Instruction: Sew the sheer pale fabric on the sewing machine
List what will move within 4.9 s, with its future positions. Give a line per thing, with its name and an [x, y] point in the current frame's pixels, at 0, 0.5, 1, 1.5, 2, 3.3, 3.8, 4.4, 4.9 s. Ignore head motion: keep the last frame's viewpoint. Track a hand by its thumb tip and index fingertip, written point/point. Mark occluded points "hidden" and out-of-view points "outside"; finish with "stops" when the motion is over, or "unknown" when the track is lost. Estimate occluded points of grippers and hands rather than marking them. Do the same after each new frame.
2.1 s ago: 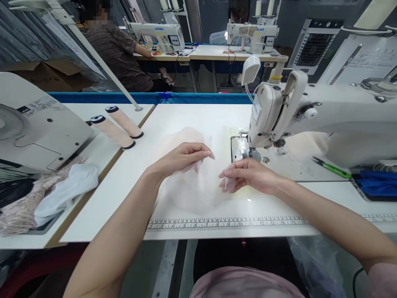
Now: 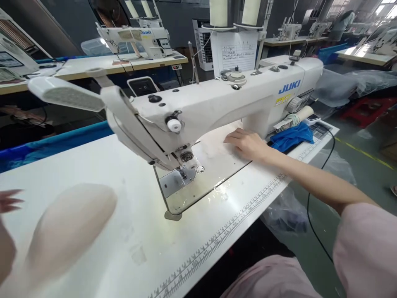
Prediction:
sheer pale fabric piece: [218, 147] [216, 151] [223, 180] [217, 232] [198, 234] [208, 231] [202, 237] [204, 226] [190, 232]
right hand: [238, 144]/[226, 145] [231, 137]/[225, 140] [224, 195]/[251, 187] [178, 213]/[216, 194] [170, 199]/[204, 196] [191, 214]/[200, 212] [188, 212]/[199, 210] [198, 202]/[206, 204] [193, 212]/[194, 205]

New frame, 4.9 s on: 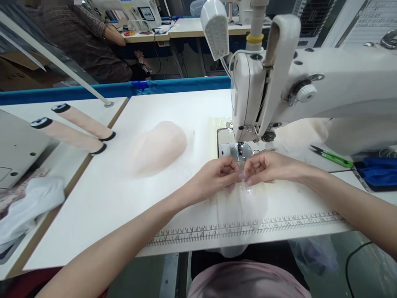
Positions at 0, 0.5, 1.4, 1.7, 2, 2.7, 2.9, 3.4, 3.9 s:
sheer pale fabric piece: [239, 203] [245, 191] [244, 189] [245, 189] [245, 190] [242, 193] [244, 194] [242, 197] [242, 182]
left hand: [250, 175]/[240, 179] [237, 171]/[234, 173] [236, 173]/[240, 173] [236, 173]/[240, 173] [236, 174]/[238, 176] [237, 175]/[236, 177] [238, 175]/[237, 177] [243, 179]/[243, 180] [241, 177]/[240, 166]
right hand: [246, 188]/[248, 182] [247, 174]/[248, 176] [248, 175]/[242, 173] [248, 174]/[242, 170] [248, 174]/[243, 172] [248, 175]/[243, 176] [250, 181]/[249, 184] [250, 189]/[252, 189] [247, 166]/[245, 169]

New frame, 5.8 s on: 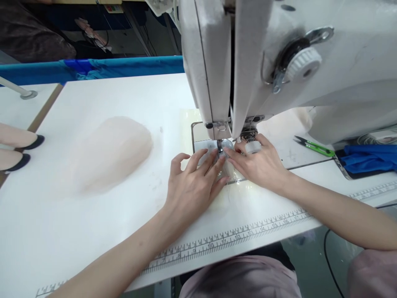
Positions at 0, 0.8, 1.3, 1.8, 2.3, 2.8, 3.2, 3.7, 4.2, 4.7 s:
sheer pale fabric piece: [228, 174] [227, 180] [222, 155] [226, 179] [225, 175] [224, 165] [223, 159] [219, 157] [221, 158] [223, 156]
left hand: [225, 174]/[227, 157] [202, 192]/[215, 193] [222, 166]/[215, 168] [221, 183]/[217, 187] [218, 190]/[228, 181] [217, 174]/[224, 167] [215, 169]/[221, 162] [212, 166]/[218, 164] [219, 167]/[224, 166] [217, 176]/[227, 167]
right hand: [232, 156]/[229, 152] [244, 174]/[246, 181] [236, 151]/[234, 155] [238, 170]/[240, 178] [238, 172]/[237, 181] [236, 159]/[231, 166] [234, 158]/[226, 158] [234, 158]/[228, 162] [231, 161]/[230, 166] [233, 162]/[230, 168]

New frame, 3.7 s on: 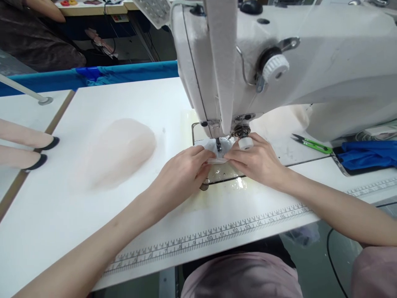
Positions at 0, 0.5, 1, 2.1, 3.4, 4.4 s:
sheer pale fabric piece: [217, 155] [219, 155] [221, 153] [219, 152] [217, 153] [223, 160]
left hand: [210, 163]/[216, 161] [218, 164]/[222, 163] [215, 173]/[225, 164] [214, 165]/[222, 158] [216, 166]/[213, 150] [223, 179]/[225, 157]

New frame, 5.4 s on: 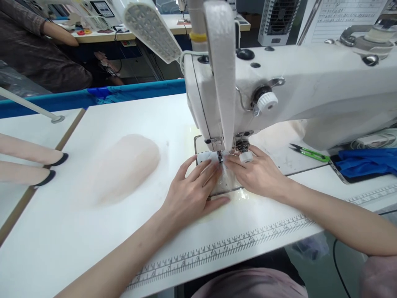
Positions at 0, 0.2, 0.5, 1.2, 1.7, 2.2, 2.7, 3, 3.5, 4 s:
sheer pale fabric piece: [225, 173] [223, 172] [222, 172] [222, 168] [222, 167] [220, 166] [218, 164] [218, 163] [215, 159] [212, 155]
left hand: [230, 196]/[225, 170] [223, 193]/[224, 181] [221, 189]/[223, 180] [220, 191]/[226, 178] [218, 191]/[227, 179] [221, 192]/[227, 179] [222, 189]/[221, 170] [225, 191]/[220, 173] [223, 182]/[219, 164] [222, 178]/[216, 159]
right hand: [238, 168]/[230, 168] [238, 176]/[233, 176] [236, 180]/[231, 175] [236, 177]/[233, 183] [233, 177]/[228, 179] [234, 177]/[226, 177] [236, 172]/[225, 169] [239, 170]/[227, 171] [237, 166]/[225, 165] [240, 163]/[230, 165]

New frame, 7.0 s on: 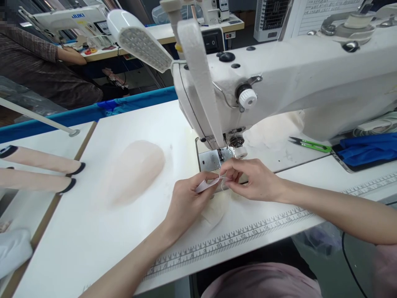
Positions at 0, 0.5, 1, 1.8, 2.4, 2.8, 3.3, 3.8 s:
sheer pale fabric piece: [214, 192] [213, 198] [215, 200] [217, 201] [217, 182] [218, 178] [221, 183] [221, 179]
left hand: [217, 181]/[218, 182] [219, 182]/[211, 195] [219, 189]/[223, 189] [221, 191]/[224, 192] [222, 180]/[215, 160] [224, 191]/[233, 177] [222, 182]/[227, 168] [223, 177]/[225, 165]
right hand: [228, 183]/[220, 178] [226, 188]/[225, 187] [228, 194]/[227, 193] [226, 195]/[228, 193] [227, 172]/[229, 176] [227, 163]/[229, 166] [237, 166]/[230, 168] [238, 164]/[231, 165]

